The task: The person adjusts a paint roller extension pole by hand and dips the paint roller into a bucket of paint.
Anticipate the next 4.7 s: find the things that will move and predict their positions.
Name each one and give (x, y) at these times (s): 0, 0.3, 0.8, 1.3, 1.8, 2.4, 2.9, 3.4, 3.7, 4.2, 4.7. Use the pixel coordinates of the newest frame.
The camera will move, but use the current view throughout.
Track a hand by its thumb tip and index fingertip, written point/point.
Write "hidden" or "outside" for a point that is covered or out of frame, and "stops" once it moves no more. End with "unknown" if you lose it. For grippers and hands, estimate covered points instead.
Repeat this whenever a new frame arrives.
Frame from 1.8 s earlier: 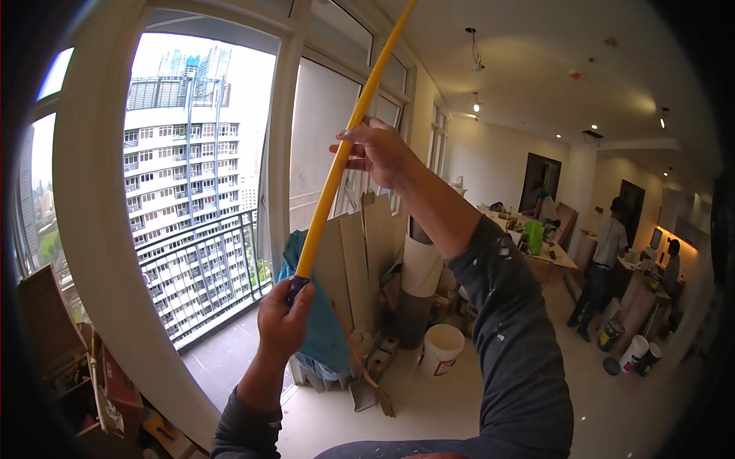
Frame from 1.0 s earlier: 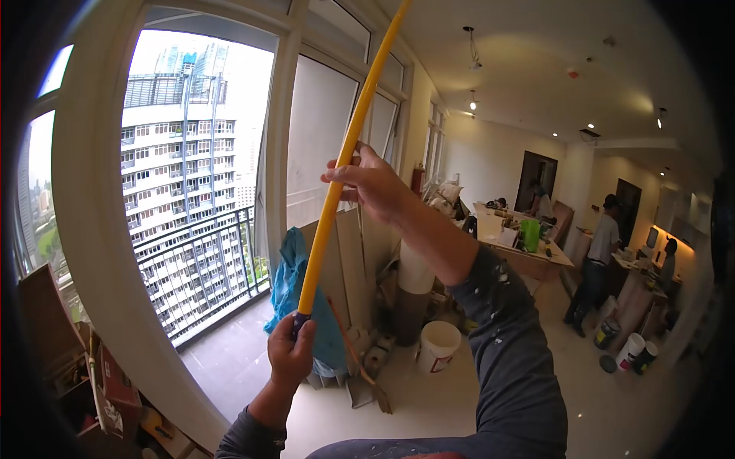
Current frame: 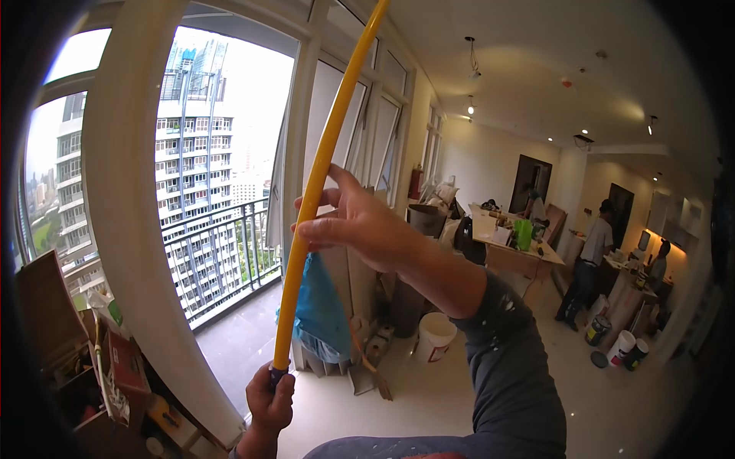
paint roller on yellow extension pole: (317, 178) (348, 159) (388, 145) (394, 140) (370, 145) (321, 175) (329, 169) (372, 137) (379, 146) (384, 243) (413, 318)
left hand: (288, 377)/(288, 365) (311, 345)/(311, 336) (357, 268)/(352, 268) (366, 240)/(360, 241) (338, 270)/(338, 267) (295, 360)/(293, 349) (302, 320)/(302, 313) (344, 232)/(342, 235) (349, 252)/(346, 254) (306, 423)/(301, 424) (363, 392)/(355, 379)
right hand: (303, 231)/(316, 175) (335, 173)/(346, 150) (381, 131)/(381, 131) (384, 133)/(385, 133) (360, 142)/(365, 136) (300, 223)/(319, 173) (319, 174)/(335, 150) (363, 142)/(362, 142) (368, 156)/(368, 157) (382, 234)/(384, 230) (377, 344)/(380, 344)

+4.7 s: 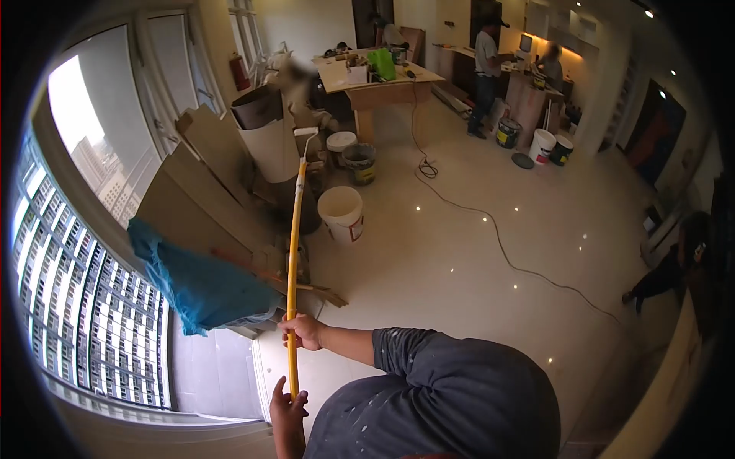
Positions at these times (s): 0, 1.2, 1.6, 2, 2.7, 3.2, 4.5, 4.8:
paint roller on yellow extension pole: (293, 264) (289, 220) (286, 196) (291, 187) (299, 189) (293, 181) (295, 171) (295, 170)
left hand: (308, 396)/(290, 382) (254, 265)/(249, 257) (270, 209)/(265, 209) (282, 164)/(275, 167) (301, 147)/(291, 150) (272, 136)/(260, 136) (281, 137)/(273, 133) (279, 134)/(271, 130)
right hand: (278, 326)/(282, 321) (374, 227)/(380, 234) (371, 211)/(374, 216) (342, 183)/(346, 194) (321, 202)/(322, 204) (316, 200)/(317, 202) (316, 189)/(317, 192) (313, 190)/(313, 193)

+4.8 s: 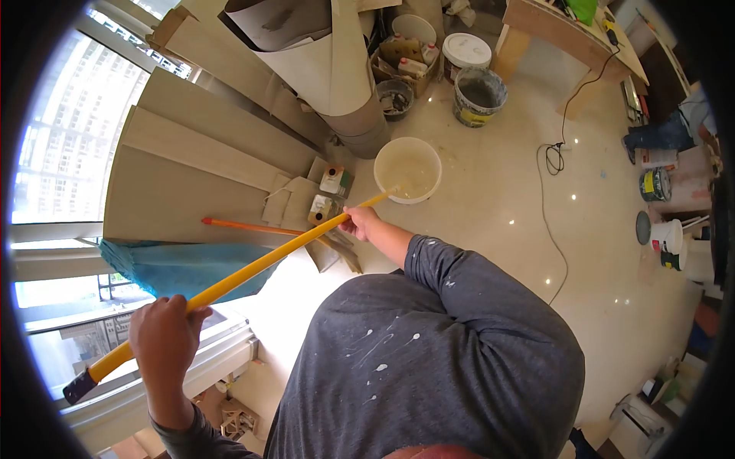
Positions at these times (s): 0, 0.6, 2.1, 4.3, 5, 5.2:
paint roller on yellow extension pole: (281, 251) (282, 252) (302, 285) hidden hidden hidden
left hand: (202, 310)/(180, 321) (196, 320)/(178, 327) (204, 339)/(191, 335) unknown
right hand: (345, 204)/(344, 211) (341, 208)/(339, 213) (343, 243)/(346, 243) unknown

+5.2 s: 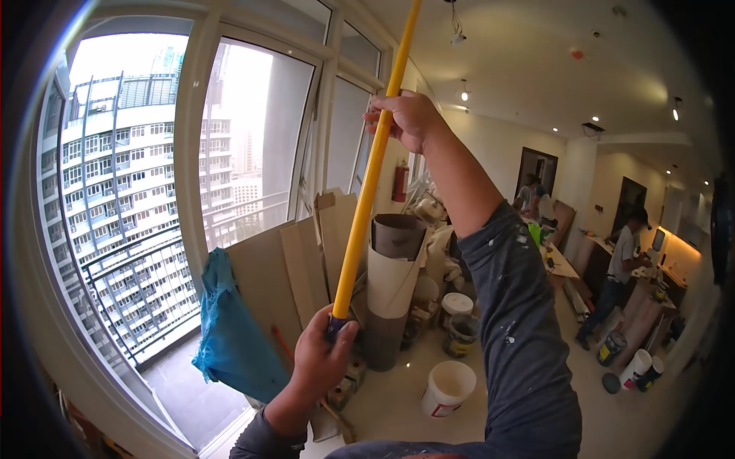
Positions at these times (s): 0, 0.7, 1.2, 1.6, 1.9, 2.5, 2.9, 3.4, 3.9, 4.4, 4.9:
paint roller on yellow extension pole: (381, 135) (418, 128) (428, 120) (423, 131) (423, 130) (400, 149) (370, 161) (348, 165) (380, 134) (403, 125) (401, 133)
left hand: (354, 325)/(342, 311) (404, 226)/(392, 226) (416, 194)/(405, 200) (411, 208)/(400, 213) (412, 203)/(402, 207) (381, 269)/(372, 260) (346, 328)/(336, 313) (327, 337)/(315, 319) (360, 242)/(348, 238) (389, 194)/(378, 200) (380, 218)/(373, 216)
right hand: (373, 99)/(377, 100) (402, 136)/(402, 136) (412, 132)/(412, 134) (408, 145)/(409, 144) (409, 140)/(409, 141) (382, 187)/(388, 171) (345, 239)/(362, 199) (326, 225)/(339, 188) (366, 149)/(367, 145) (391, 129)/(390, 130) (387, 149)/(390, 144)

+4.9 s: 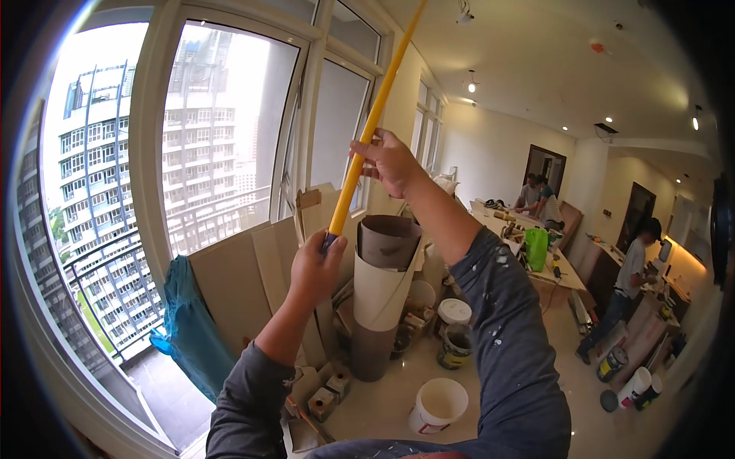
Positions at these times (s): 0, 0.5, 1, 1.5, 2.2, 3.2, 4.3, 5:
paint roller on yellow extension pole: (373, 118) (303, 148) (171, 218) (214, 169) (374, 110) (239, 180) (265, 214) (346, 390)
left hand: (339, 240)/(332, 236) (271, 348)/(265, 326) (206, 444)/(202, 420) (218, 417)/(214, 386) (335, 240)/(330, 246) (236, 421)/(235, 394) (250, 391)/(249, 369) outside
right hand: (351, 142)/(360, 134) (259, 239)/(288, 188) (135, 414)/(165, 281) (158, 283)/(213, 206) (353, 115)/(357, 118) (179, 345)/(238, 220) (229, 236)/(267, 200) (348, 376)/(356, 369)

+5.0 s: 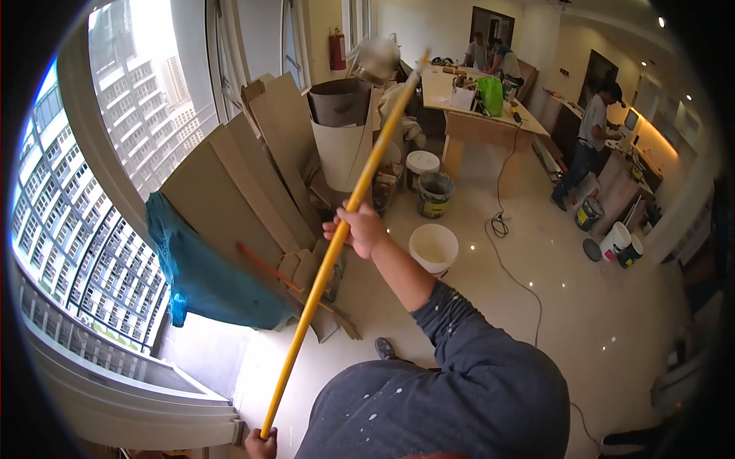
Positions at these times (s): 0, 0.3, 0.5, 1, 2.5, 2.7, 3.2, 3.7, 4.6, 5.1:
paint roller on yellow extension pole: (341, 233) (356, 297) (356, 305) (367, 252) (371, 233) (371, 242) (370, 255) (370, 266) (368, 288) (360, 291)
left hand: (271, 431)/(263, 432) (227, 449)/(213, 451) (208, 435)/(189, 437) (229, 279)/(207, 261) (244, 235)/(231, 217) (232, 262)/(216, 243) (227, 302)/(208, 282) (229, 326)/(207, 311) (230, 380)/(209, 376) outside
right hand: (338, 210)/(343, 204) (357, 280)/(357, 281) (361, 289)/(360, 291) (382, 255)/(380, 257) (384, 244)/(381, 247) (380, 251)/(377, 254) (376, 262)/(374, 266) (375, 271)/(374, 274) (374, 283)/(372, 286) (354, 282)/(356, 283)

